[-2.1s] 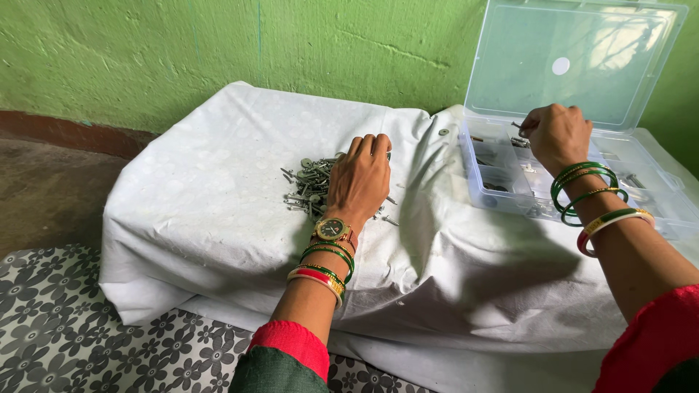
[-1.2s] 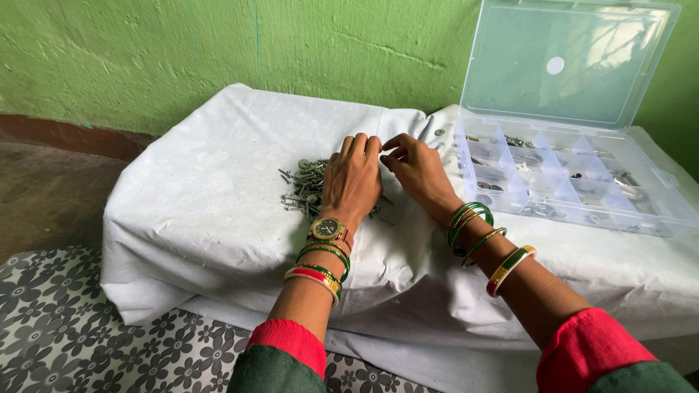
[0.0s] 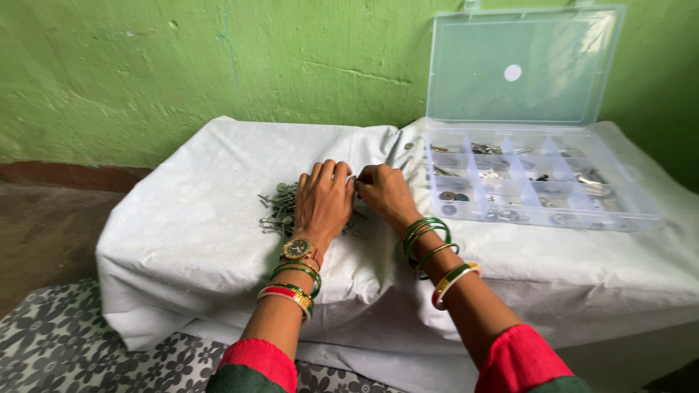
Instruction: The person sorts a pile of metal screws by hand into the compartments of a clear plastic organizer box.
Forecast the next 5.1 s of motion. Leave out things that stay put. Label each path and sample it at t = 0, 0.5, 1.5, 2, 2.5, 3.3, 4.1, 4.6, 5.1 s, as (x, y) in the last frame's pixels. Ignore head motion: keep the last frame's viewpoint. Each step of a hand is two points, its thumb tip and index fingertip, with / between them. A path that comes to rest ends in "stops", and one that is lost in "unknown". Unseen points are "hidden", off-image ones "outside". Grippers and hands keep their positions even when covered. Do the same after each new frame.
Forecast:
left hand: (352, 180)/(346, 176) (328, 189)/(328, 183) (331, 202)/(327, 202) (352, 165)/(354, 158) (355, 166)/(354, 160) (474, 127)/(470, 119) (337, 220)/(341, 209) (343, 205)/(343, 204) (343, 168)/(346, 166)
right hand: (358, 182)/(361, 179) (356, 184)/(359, 184) (356, 184)/(360, 183) (358, 185)/(362, 183) (365, 176)/(365, 173) (380, 181)/(375, 178) (378, 170)/(371, 169) (379, 172)/(370, 169) (364, 177)/(357, 165)

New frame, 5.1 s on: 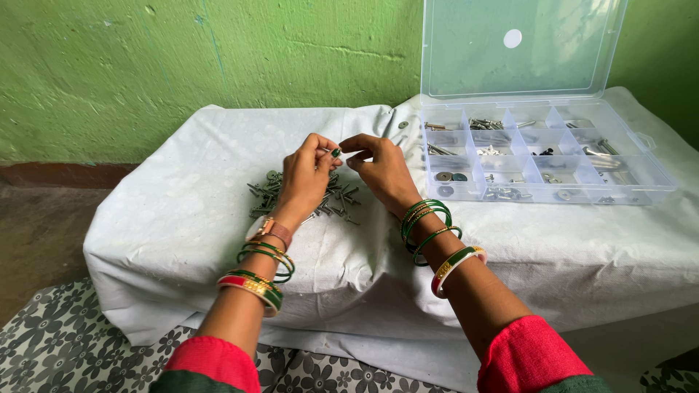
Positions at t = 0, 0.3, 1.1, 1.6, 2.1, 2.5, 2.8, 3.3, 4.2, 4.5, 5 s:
silver metal screw: (329, 151) (345, 146) (348, 149) (348, 152) (344, 150) (344, 151) (347, 148) (500, 134) hidden hidden hidden
left hand: (331, 153)/(333, 151) (342, 147)/(344, 143) (345, 153)/(344, 134) (346, 155)/(343, 148) (341, 151)/(337, 148) (340, 153)/(340, 146) (336, 152)/(335, 145) (337, 154)/(334, 149) (322, 154)/(325, 135) (325, 154)/(329, 136) (333, 156)/(334, 139)
right hand: (352, 162)/(345, 149) (351, 150)/(351, 149) (357, 148)/(356, 148) (354, 148)/(355, 146) (352, 153)/(352, 149) (351, 154)/(352, 152) (352, 152)/(355, 151) (512, 147)/(495, 148) (349, 183)/(346, 177) (345, 196)/(349, 187) (350, 165)/(353, 166)

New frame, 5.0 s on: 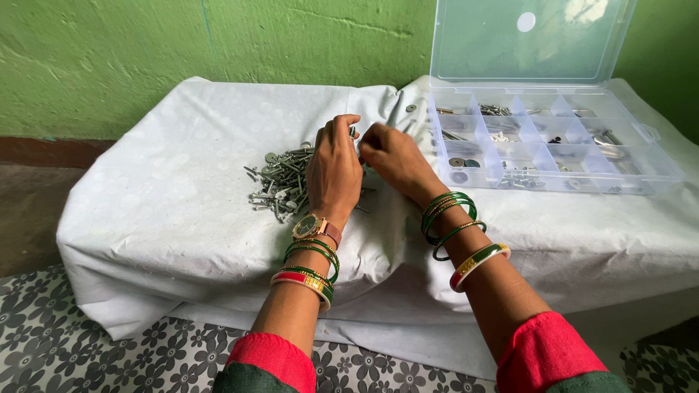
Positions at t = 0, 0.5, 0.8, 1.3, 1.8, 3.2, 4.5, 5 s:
left hand: (349, 137)/(352, 118) (357, 140)/(356, 127) (357, 143)/(356, 129) (361, 140)/(359, 130) (360, 140)/(362, 127) (369, 141)/(364, 129) (367, 147)/(367, 124) (365, 146)/(369, 115)
right hand: (364, 146)/(366, 148) (373, 137)/(368, 131) (375, 139)/(369, 137) (374, 139)/(370, 137) (376, 142)/(373, 135) (380, 142)/(377, 137) (390, 144)/(376, 129) (384, 146)/(373, 132)

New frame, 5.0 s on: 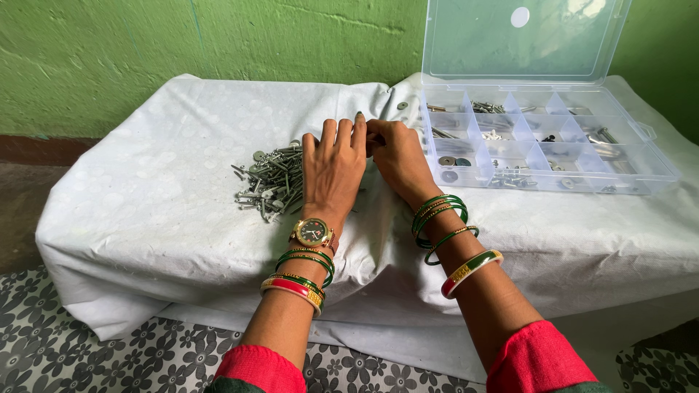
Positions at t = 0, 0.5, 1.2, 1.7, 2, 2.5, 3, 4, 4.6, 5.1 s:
silver metal screw: hidden hidden (361, 133) (359, 131) (358, 133) (356, 136) (358, 135) (355, 130) (383, 92) (485, 64)
left hand: (353, 145)/(357, 114) (348, 145)/(350, 128) (343, 149)/(346, 135) (345, 146)/(346, 139) (345, 145)/(346, 139) (348, 138)/(345, 135) (357, 137)/(347, 131) (348, 139)/(345, 134) (340, 153)/(342, 138) (340, 150)/(342, 141)
right hand: (373, 145)/(362, 131) (375, 138)/(364, 133) (364, 130)/(365, 126) (359, 137)/(363, 128) (359, 136)/(364, 129) (365, 134)/(359, 127) (362, 141)/(361, 135) (364, 140)/(362, 136) (371, 121)/(368, 113) (475, 68)/(474, 58)

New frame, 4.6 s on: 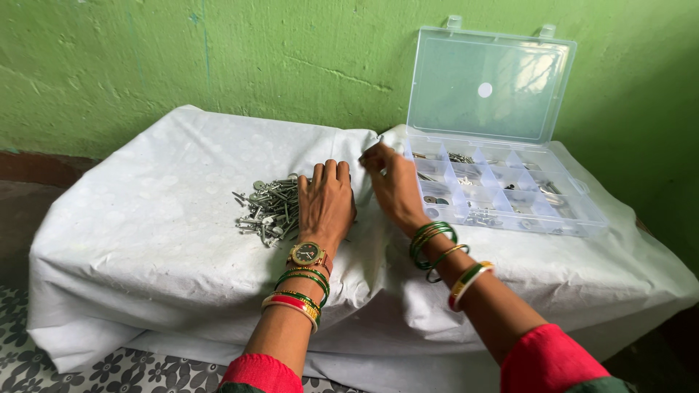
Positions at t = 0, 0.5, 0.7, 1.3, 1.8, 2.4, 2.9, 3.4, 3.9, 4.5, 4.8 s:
silver metal screw: (380, 141) (459, 126) hidden hidden hidden hidden hidden hidden hidden hidden hidden
left hand: (340, 188)/(343, 175) (341, 185)/(342, 178) (341, 185)/(343, 175) (339, 175)/(336, 168) (274, 179)/(285, 179) (271, 179)/(284, 173) (354, 168)/(358, 164) (361, 171)/(356, 158) (347, 176)/(359, 155) (345, 175)/(348, 167) (355, 169)/(349, 166)
right hand: (370, 163)/(367, 156) (451, 128)/(450, 120) (361, 166)/(356, 154) (359, 184)/(356, 176) (362, 185)/(358, 180) (366, 184)/(358, 180) (360, 177)/(363, 166) (367, 179)/(361, 174) (368, 173)/(359, 170) (375, 172)/(369, 164) (371, 171)/(369, 165)

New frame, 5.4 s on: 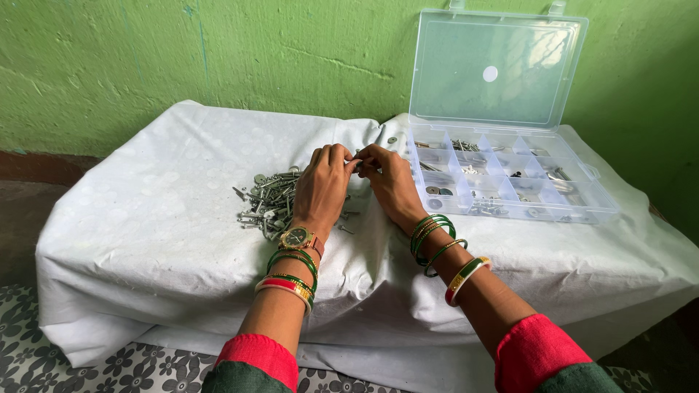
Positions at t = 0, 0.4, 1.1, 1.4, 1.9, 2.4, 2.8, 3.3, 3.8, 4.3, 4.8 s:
silver metal screw: (356, 160) (358, 157) (459, 143) hidden hidden hidden hidden hidden hidden hidden hidden
left hand: (357, 162)/(343, 159) (355, 161)/(345, 156) (355, 162)/(344, 157) (344, 163)/(343, 153) (336, 172)/(337, 164) (278, 153)/(278, 145) (250, 176)/(253, 171) (249, 168)/(257, 168) (261, 169)/(265, 169) (257, 169)/(262, 167) (260, 160)/(264, 157)
right hand: (363, 168)/(359, 161) (365, 166)/(365, 158) (464, 142)/(463, 136) (404, 120)/(405, 110) (352, 175)/(350, 162) (353, 173)/(352, 169) stops

